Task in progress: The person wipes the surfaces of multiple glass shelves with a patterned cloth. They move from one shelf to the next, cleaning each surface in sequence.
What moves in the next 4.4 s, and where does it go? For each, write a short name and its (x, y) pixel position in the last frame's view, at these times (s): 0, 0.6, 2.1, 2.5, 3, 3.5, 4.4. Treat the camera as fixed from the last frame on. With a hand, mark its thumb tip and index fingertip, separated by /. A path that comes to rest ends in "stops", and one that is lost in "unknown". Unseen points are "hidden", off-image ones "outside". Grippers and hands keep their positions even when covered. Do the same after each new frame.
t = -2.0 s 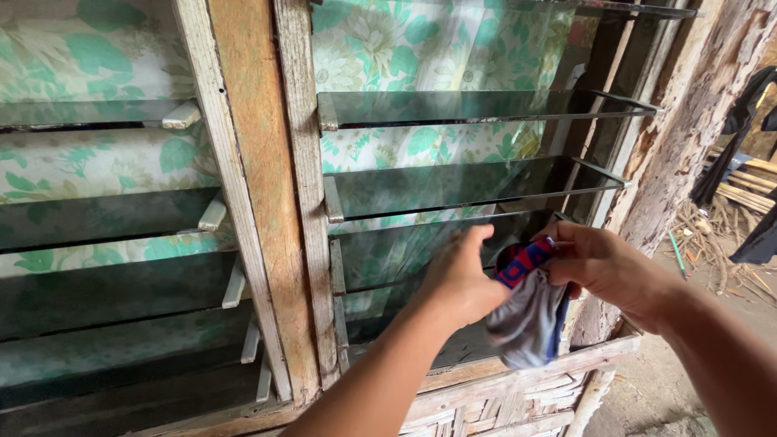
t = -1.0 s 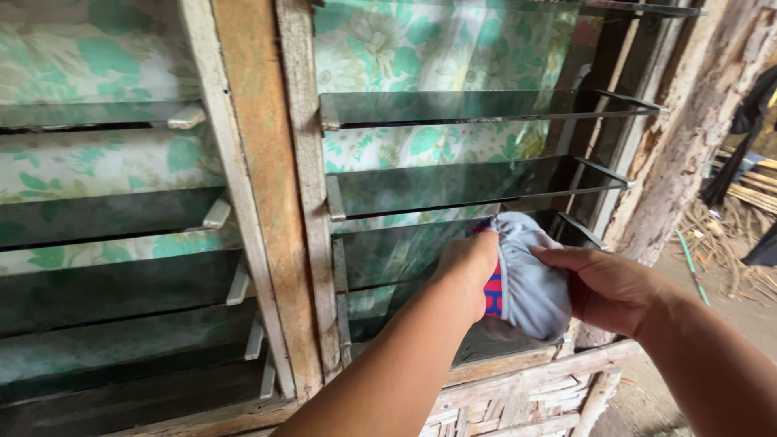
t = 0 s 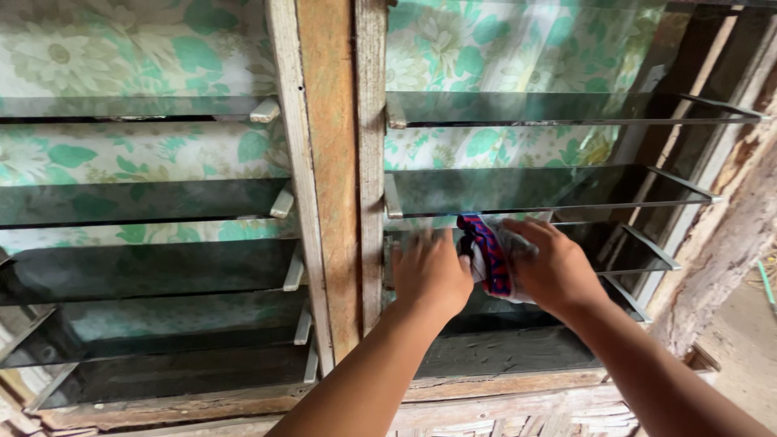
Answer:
gray and navy cloth with red patterned band: (500, 257) (568, 248) (590, 256) (626, 250) (626, 266) (536, 268) (499, 274)
left hand: (465, 258)/(446, 228) (471, 303)/(437, 234) (461, 278)/(461, 229) (459, 287)/(458, 231) stops
right hand: (518, 250)/(506, 219) (521, 243)/(530, 211) (537, 235)/(544, 217) (588, 232)/(599, 224) (587, 230)/(592, 216) (498, 251)/(494, 229) (480, 247)/(473, 225)

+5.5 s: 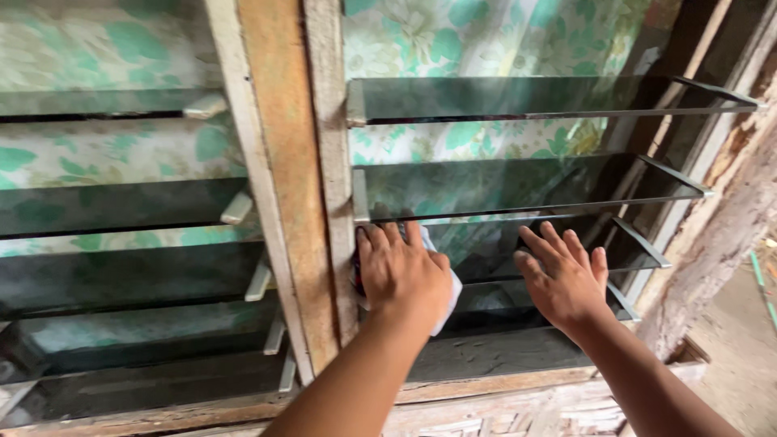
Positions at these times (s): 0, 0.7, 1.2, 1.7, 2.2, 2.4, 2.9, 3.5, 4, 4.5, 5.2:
gray and navy cloth with red patterned band: (410, 274) (407, 265) (416, 272) (455, 263) (435, 256) (479, 257) (421, 277) (426, 278) (422, 279) (427, 263) (475, 278)
left hand: (432, 250)/(401, 218) (446, 268)/(421, 224) (448, 244)/(421, 226) (487, 246)/(464, 214) (473, 242)/(440, 219) (520, 245)/(492, 219) (445, 244)/(425, 227) (459, 249)/(436, 219) (444, 239)/(425, 233) (469, 257)/(453, 235) (499, 234)/(473, 214)
right hand: (522, 261)/(528, 229) (518, 287)/(520, 229) (531, 280)/(525, 228) (530, 281)/(524, 229) (529, 278)/(522, 223) (534, 277)/(523, 226) (525, 282)/(524, 228) (536, 279)/(524, 228) (540, 279)/(525, 229) (534, 280)/(525, 229) (535, 288)/(523, 229)

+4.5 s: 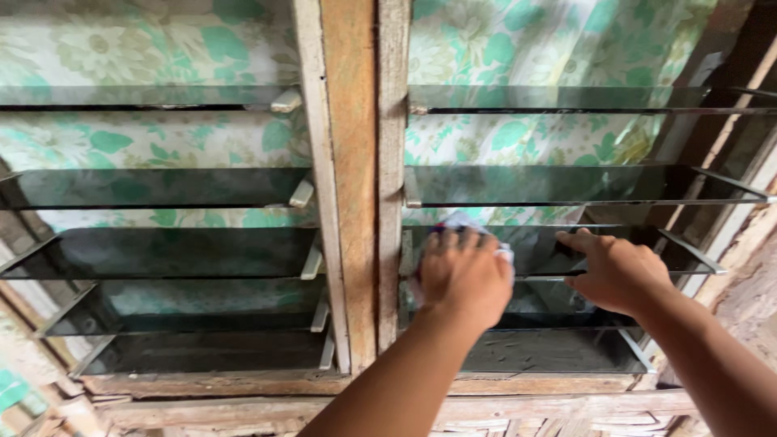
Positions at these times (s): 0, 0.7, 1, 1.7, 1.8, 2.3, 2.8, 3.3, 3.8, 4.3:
gray and navy cloth with red patterned band: (461, 257) (508, 276) (500, 276) (603, 282) (602, 278) (591, 285) (644, 284) (646, 285) (637, 303) (648, 328)
left hand: (504, 254)/(488, 232) (535, 234)/(509, 213) (465, 222)/(454, 223) (528, 272)/(462, 219) (523, 293)/(464, 221) (510, 280)/(465, 223) (515, 278)/(468, 225) (510, 279)/(467, 224) (544, 285)/(506, 241) (615, 275)/(598, 262)
right hand: (568, 283)/(561, 231) (569, 291)/(559, 231) (549, 250)/(534, 227) (582, 230)/(583, 223) (573, 219)/(595, 205) (560, 255)/(567, 248) (639, 239)/(654, 251) (620, 228)/(631, 233) (651, 237)/(642, 249) (643, 286)/(626, 271)

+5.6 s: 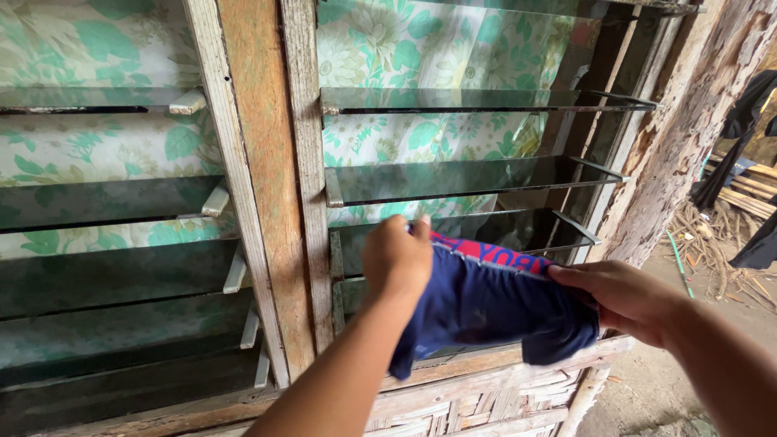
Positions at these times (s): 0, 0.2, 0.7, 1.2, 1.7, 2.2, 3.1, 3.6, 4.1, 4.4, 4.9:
gray and navy cloth with red patterned band: (492, 301) (511, 323) (521, 323) (512, 353) (511, 326) (477, 331) (431, 296) (454, 299) (486, 296) (479, 301) (520, 289)
left hand: (426, 213)/(407, 227) (486, 233)/(476, 270) (527, 281)/(527, 279) (527, 324)/(501, 317) (491, 293)/(496, 294) (452, 301)/(450, 306) (394, 319)/(372, 279) (374, 320)/(366, 286) (368, 321)/(363, 287) (389, 331)/(374, 278) (395, 317)/(385, 271)
right hand: (558, 270)/(545, 287) (534, 253)/(517, 266) (531, 297)/(517, 277) (533, 289)/(532, 283) (527, 280)/(493, 308) (481, 294)/(465, 302) (420, 306)/(413, 286) (410, 288)/(418, 272) (448, 285)/(451, 263) (429, 289)/(438, 268) (494, 279)/(496, 258)

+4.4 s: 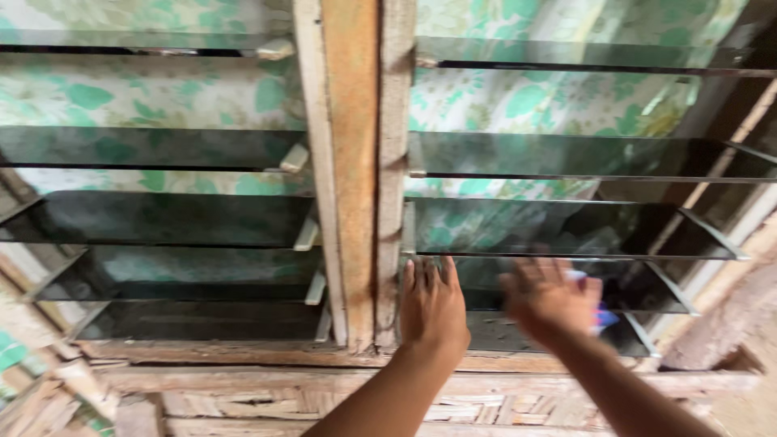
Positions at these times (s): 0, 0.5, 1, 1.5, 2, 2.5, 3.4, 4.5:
gray and navy cloth with red patterned band: (565, 303) (621, 298) (547, 298) (641, 301) (644, 307) (639, 309) (569, 301) (603, 316)
left hand: (452, 318)/(443, 258) (461, 305)/(456, 253) (461, 307)/(461, 251) (477, 291)/(462, 251) (476, 291)/(462, 250) (466, 298)/(461, 246) (472, 300)/(459, 249) (443, 299)/(451, 249)
right hand: (504, 280)/(518, 256) (588, 281)/(594, 255) (490, 290)/(495, 260) (605, 269)/(611, 252) (641, 263)/(642, 272) (635, 289)/(648, 276) (533, 276)/(532, 262) (598, 280)/(605, 262)

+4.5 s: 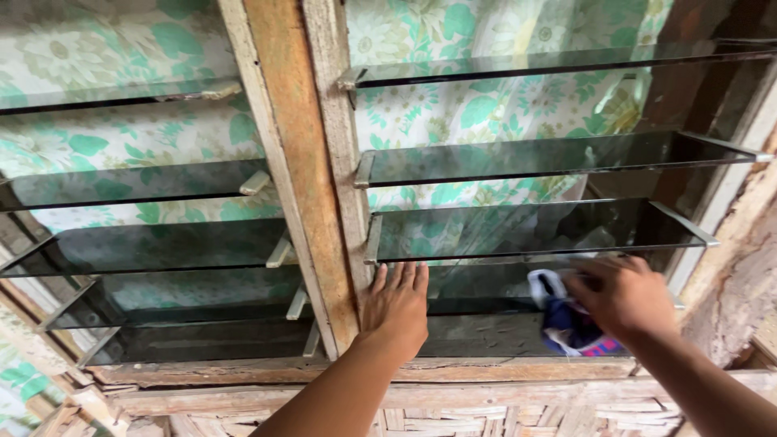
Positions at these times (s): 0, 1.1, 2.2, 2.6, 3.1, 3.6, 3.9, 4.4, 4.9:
gray and navy cloth with red patterned band: (574, 316) (556, 314) (553, 312) (476, 317) (540, 313) (478, 317) (460, 320) (484, 311) (429, 309)
left hand: (416, 309)/(422, 260) (410, 308)/(412, 262) (409, 307)/(411, 260) (404, 312)/(408, 260) (409, 307)/(411, 259) (409, 313)/(409, 258) (415, 317)/(408, 262) (500, 273)/(481, 262) (445, 273)/(426, 255)
right hand: (566, 280)/(573, 262) (550, 271)/(565, 255) (550, 271)/(563, 251) (457, 278)/(474, 257) (530, 276)/(545, 255) (457, 283)/(472, 258) (471, 269)/(473, 265) (551, 315)/(551, 264) (537, 309)/(545, 260)

